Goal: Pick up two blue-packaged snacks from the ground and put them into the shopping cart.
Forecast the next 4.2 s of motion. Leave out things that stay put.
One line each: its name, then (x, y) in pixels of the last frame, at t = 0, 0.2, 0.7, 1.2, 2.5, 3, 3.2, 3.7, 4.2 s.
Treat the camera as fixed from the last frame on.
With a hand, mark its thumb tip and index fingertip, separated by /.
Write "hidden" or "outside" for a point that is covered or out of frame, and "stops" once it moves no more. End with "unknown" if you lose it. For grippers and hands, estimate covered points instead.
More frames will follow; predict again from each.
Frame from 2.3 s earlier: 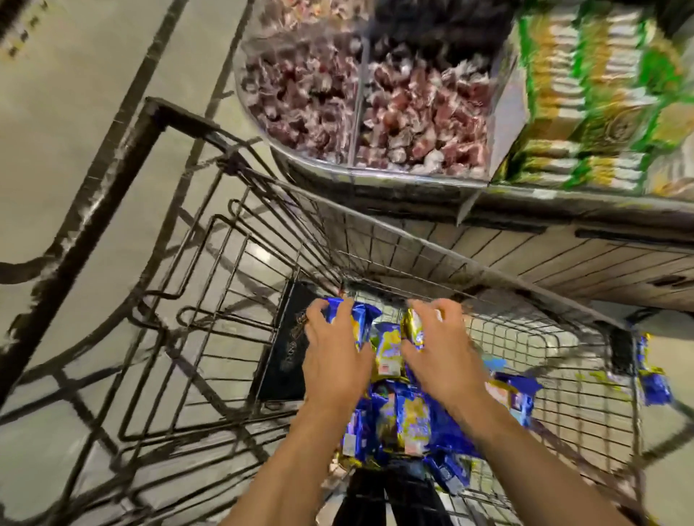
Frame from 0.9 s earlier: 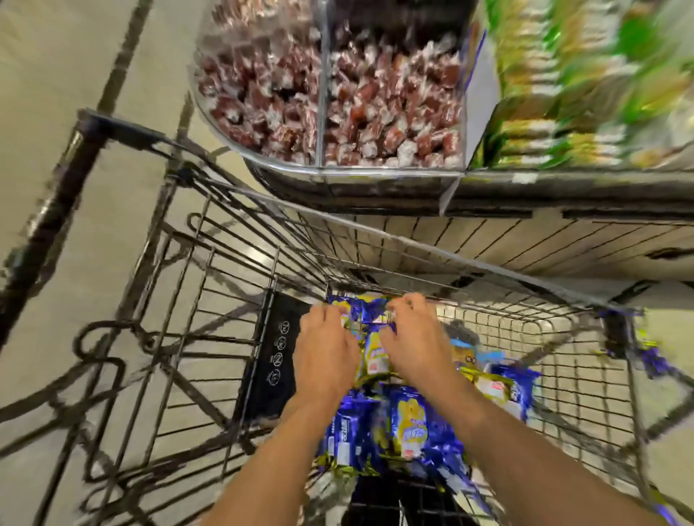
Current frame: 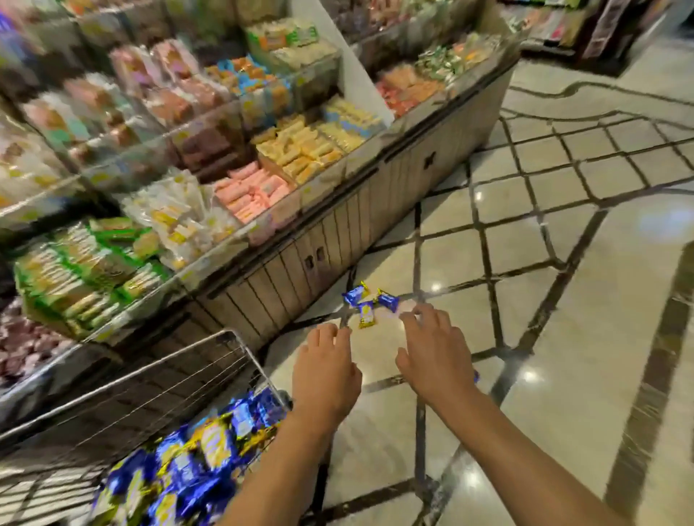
blue and gold snack packet: (475, 376) (475, 376) (475, 376) (475, 376) (456, 322) (482, 200) (464, 181) (429, 166) (395, 239)
left hand: (351, 380)/(347, 348) (438, 338)/(437, 308) (481, 299)/(472, 273) (491, 275)/(482, 258) (434, 315)/(428, 305) (449, 217)/(433, 210) (434, 207)/(419, 200) (409, 189)/(392, 186) (393, 262)/(379, 258)
right hand: (405, 356)/(404, 322) (512, 332)/(511, 303) (543, 300)/(541, 281) (529, 282)/(525, 268) (457, 331)/(451, 312) (485, 216)/(476, 190) (465, 196)/(457, 170) (431, 177)/(422, 156) (398, 245)/(388, 232)

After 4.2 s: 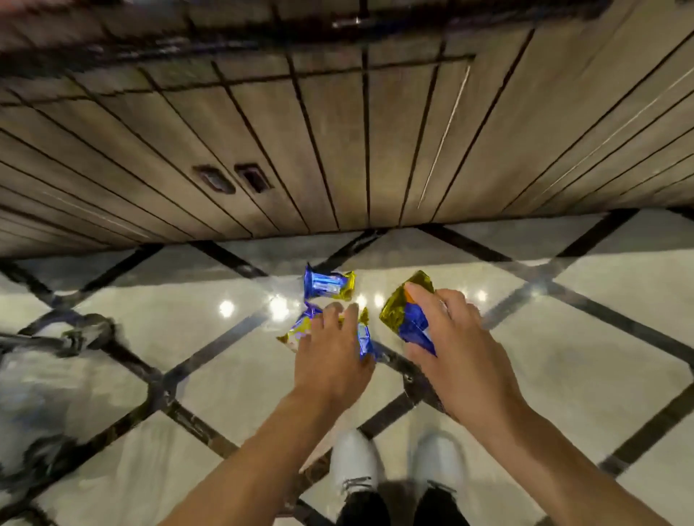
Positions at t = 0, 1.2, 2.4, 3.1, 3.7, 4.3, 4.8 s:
blue and gold snack packet: (411, 314) (443, 286) hidden hidden hidden outside outside
blue and gold snack packet: (363, 337) (342, 274) hidden hidden hidden outside outside
left hand: (370, 347)/(353, 301) (367, 318)/(375, 266) unknown
right hand: (405, 336)/(412, 277) (431, 318)/(445, 242) unknown

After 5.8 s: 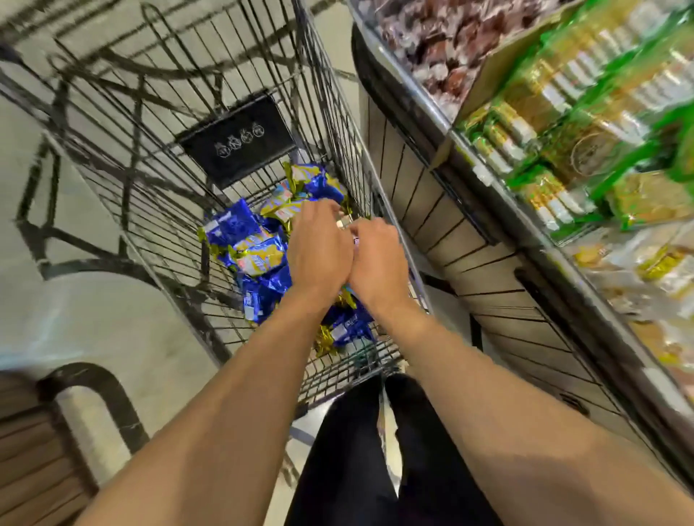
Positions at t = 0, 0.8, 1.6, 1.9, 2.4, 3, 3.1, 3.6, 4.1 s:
blue and gold snack packet: hidden hidden outside outside (519, 447) (550, 470) (574, 502) outside outside
blue and gold snack packet: (472, 426) (472, 426) (472, 426) (472, 426) (476, 430) (499, 415) (514, 427) outside (374, 454)
left hand: (337, 228)/(337, 210) (507, 485)/(534, 406) outside (525, 504)/(549, 482) (481, 449)/(501, 436) (508, 444)/(518, 432) (526, 462)/(538, 446) outside outside
right hand: (352, 244)/(348, 243) (585, 518)/outside outside (556, 518)/(589, 507) (503, 441)/(518, 422) (529, 455)/(546, 444) (542, 479)/(567, 469) outside outside

